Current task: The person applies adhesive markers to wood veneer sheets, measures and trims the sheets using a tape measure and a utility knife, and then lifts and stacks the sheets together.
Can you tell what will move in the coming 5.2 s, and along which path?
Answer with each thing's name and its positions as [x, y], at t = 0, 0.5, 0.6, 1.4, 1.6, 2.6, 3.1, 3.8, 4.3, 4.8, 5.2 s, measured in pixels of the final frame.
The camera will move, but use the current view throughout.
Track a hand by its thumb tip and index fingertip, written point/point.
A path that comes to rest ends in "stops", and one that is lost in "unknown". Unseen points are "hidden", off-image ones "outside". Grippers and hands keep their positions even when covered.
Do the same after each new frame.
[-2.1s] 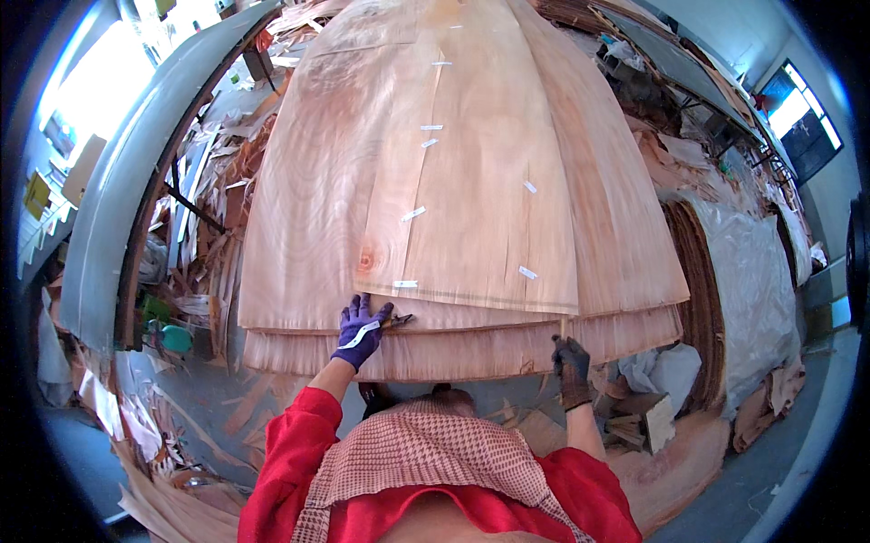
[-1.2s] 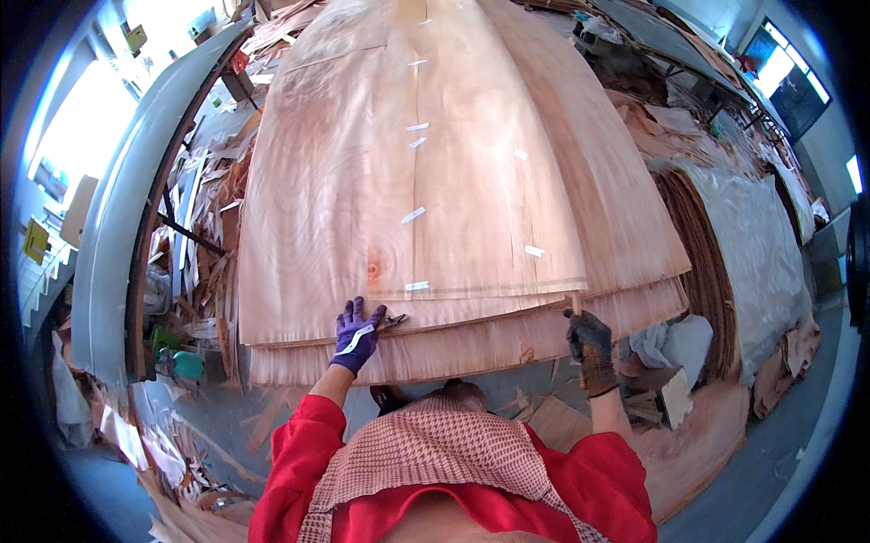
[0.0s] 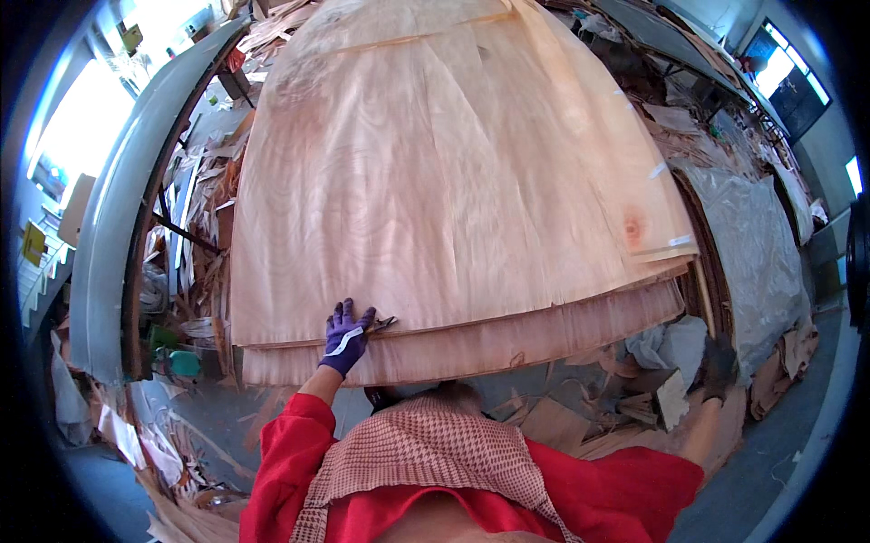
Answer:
narrow veneer sheet with white tape: [618, 143] [604, 133] [598, 116] hidden hidden hidden hidden hidden hidden hidden hidden
long bamboo stick: [704, 292] [688, 299] [691, 294] [292, 213] [324, 229] [314, 181] [386, 102] [355, 109] [286, 155] [321, 180] [490, 156]
wooden-handled knife: [379, 326] [376, 324] [366, 321] [283, 381] [278, 383] [287, 383] [292, 386] [299, 395] [290, 401] [292, 400] [319, 361]
left hand: [365, 330]/[370, 309] [369, 329]/[373, 308] [365, 326]/[368, 306] [305, 374]/[302, 354] [298, 379]/[294, 361] [309, 385]/[304, 369] [313, 387]/[308, 373] [319, 397]/[317, 384] [312, 403]/[309, 388] [313, 402]/[311, 390] [332, 368]/[331, 354]
right hand: [708, 336]/[707, 334] [694, 350]/[693, 346] [695, 346]/[694, 344] [463, 374]/[464, 371] [485, 400]/[485, 390] [491, 363]/[494, 335] [495, 255]/[498, 229] [479, 216]/[475, 196] [415, 241]/[412, 223] [477, 309]/[480, 283] [524, 234]/[519, 236]

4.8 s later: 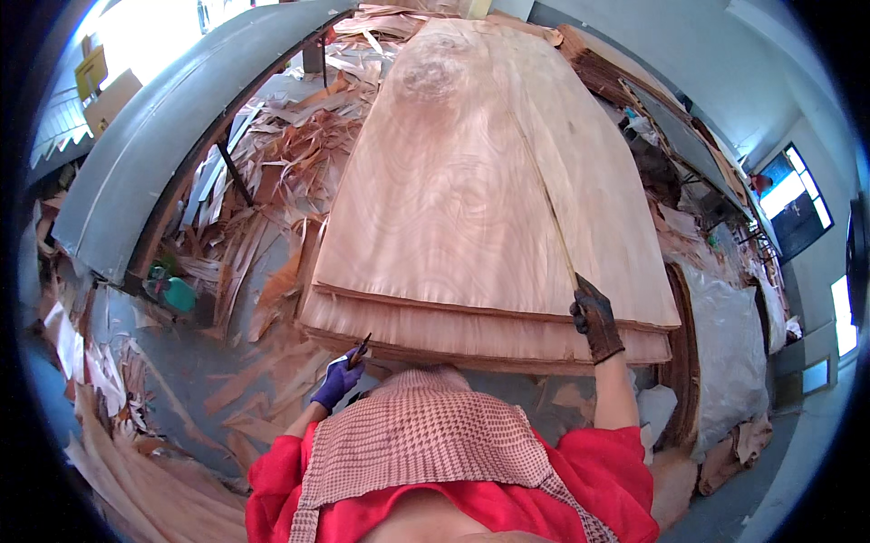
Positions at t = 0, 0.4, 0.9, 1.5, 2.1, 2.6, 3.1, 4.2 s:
long bamboo stick: [537, 166] [619, 199] [618, 205] [573, 151] [540, 175] [576, 191] [566, 189] [566, 189]
wooden-handled knife: [359, 352] [405, 318] [484, 278] [460, 305] [426, 318] [459, 295] [510, 284] [563, 234]
bunch of large veneer sheets: [492, 163] [492, 163] [492, 163] [492, 163] [492, 163] [492, 163] [492, 163] [473, 226]
left hand: [364, 364]/[363, 353] [400, 333]/[400, 322] [475, 301]/[467, 290] [459, 325]/[453, 317] [429, 334]/[426, 328] [460, 312]/[452, 303] [493, 324]/[485, 308] [405, 286]/[416, 273]
right hand: [579, 291]/[576, 278] [596, 259]/[589, 261] [604, 277]/[601, 271] [590, 238]/[587, 229] [588, 313]/[582, 301] [591, 274]/[591, 267] [501, 275]/[492, 280] [456, 304]/[455, 261]

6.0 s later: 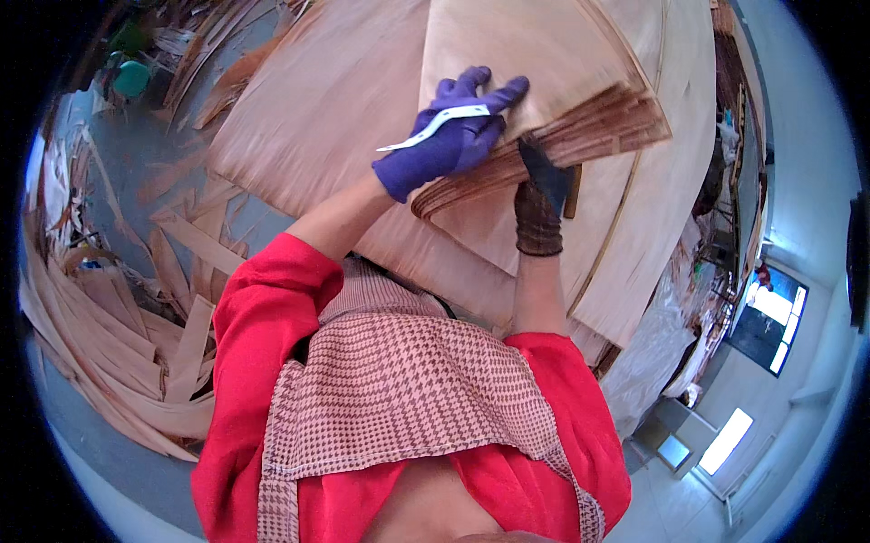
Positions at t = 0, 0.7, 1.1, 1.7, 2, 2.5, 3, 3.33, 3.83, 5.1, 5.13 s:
bunch of large veneer sheets: [557, 102] [544, 106] [545, 111] [544, 111] [542, 114] [533, 110] [533, 115] [530, 111] stops
left hand: [497, 122]/[522, 83] [482, 132]/[467, 77] [466, 130]/[465, 84] [459, 124]/[467, 85] [472, 133]/[478, 93] [455, 127]/[458, 89] [412, 113]/[412, 89] [301, 122]/[291, 103] [477, 143]/[453, 102] [463, 125]/[465, 116] [464, 126]/[466, 114]
right hand: [523, 148]/[536, 134] [507, 126]/[518, 113] [506, 128]/[526, 113] [510, 126]/[530, 109] [497, 141]/[518, 123] [485, 133]/[507, 124] [491, 133]/[516, 123] [490, 136]/[515, 125] [492, 135]/[507, 124] [482, 145]/[512, 142] [483, 143]/[512, 142]

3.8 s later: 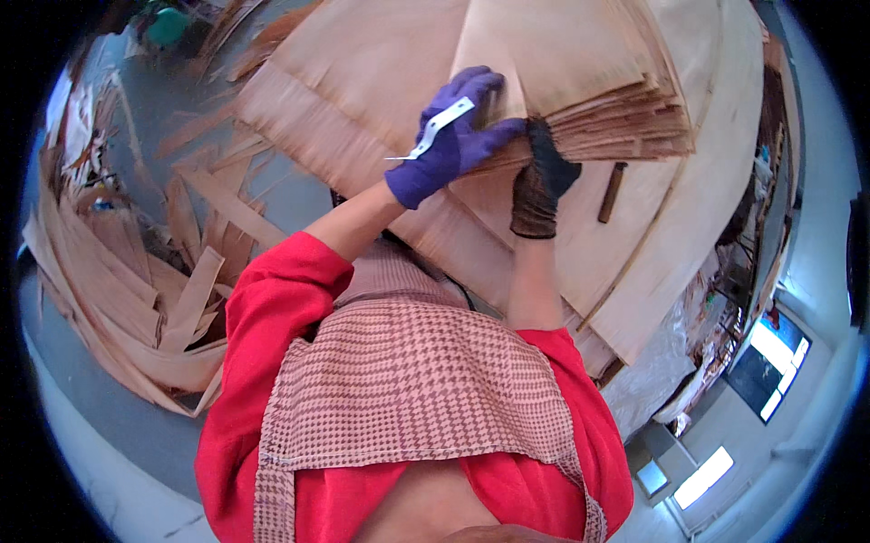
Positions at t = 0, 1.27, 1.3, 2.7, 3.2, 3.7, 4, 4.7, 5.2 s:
bunch of large veneer sheets: [578, 98] [581, 95] [582, 94] [570, 95] [560, 99] [572, 100] stops
left hand: [517, 125]/[496, 79] [504, 105]/[507, 95] [505, 105]/[508, 94] [485, 124]/[471, 69] [370, 107]/[375, 107] [499, 138]/[481, 73] [496, 133]/[482, 74] [473, 126]/[477, 82] [527, 125]/[485, 63]
right hand: [532, 120]/[550, 112] [521, 129]/[552, 131] [522, 127]/[552, 131] [508, 124]/[535, 118] [517, 127]/[547, 123] stops

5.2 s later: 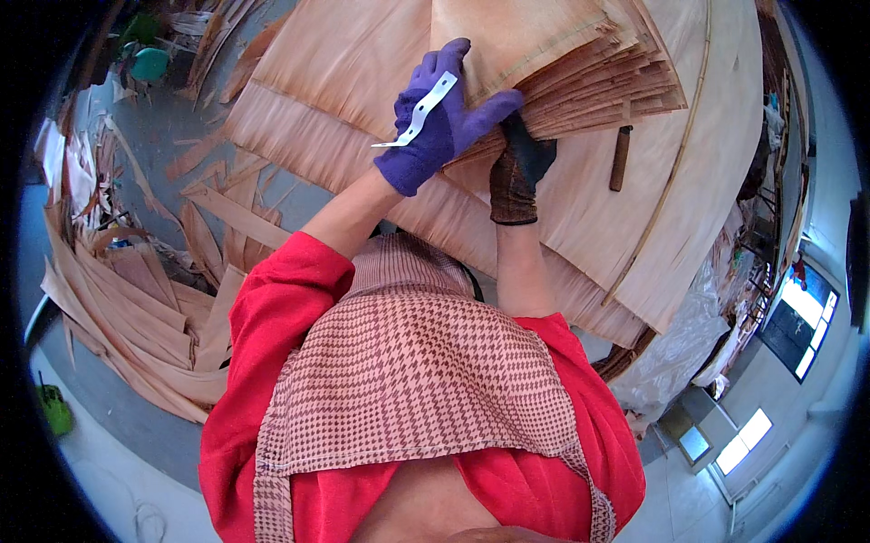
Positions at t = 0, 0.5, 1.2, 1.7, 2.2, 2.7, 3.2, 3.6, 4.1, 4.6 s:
left hand: [514, 102]/[460, 45] [492, 94]/[463, 46] [451, 82]/[435, 32] [492, 95]/[480, 54] [488, 97]/[471, 44] [476, 91]/[475, 52] [449, 85]/[444, 53] [426, 85]/[422, 51] [390, 90]/[373, 55] [375, 80]/[369, 54]

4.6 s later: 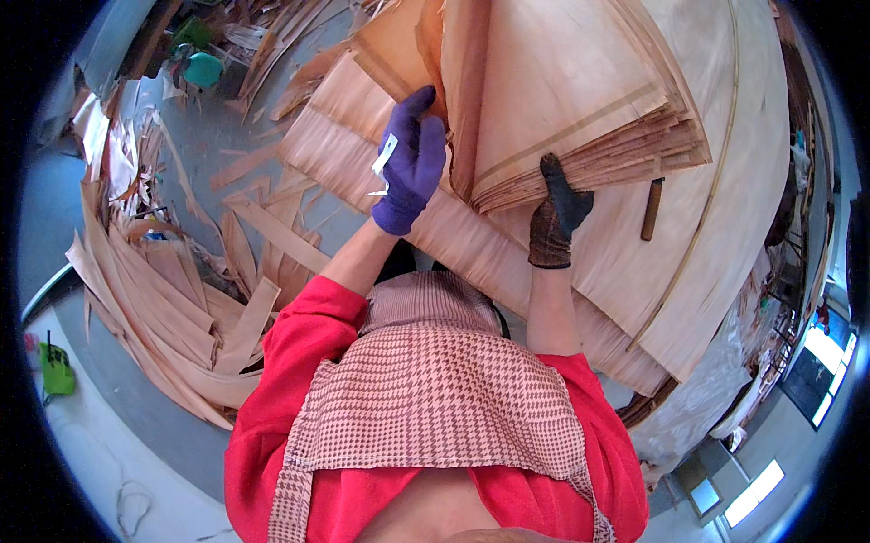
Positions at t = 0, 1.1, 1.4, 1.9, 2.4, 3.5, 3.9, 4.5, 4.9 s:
bunch of large veneer sheets: [585, 115] [584, 116] [589, 122] [595, 124] [599, 126] [600, 131] [595, 128] stops
left hand: [430, 122]/[424, 96] [404, 109]/[413, 110] [336, 125]/[328, 105] [525, 172]/[508, 113] [499, 161]/[501, 120] [487, 152]/[512, 134] [509, 157]/[482, 122] [491, 152]/[474, 118] [489, 151]/[474, 122]

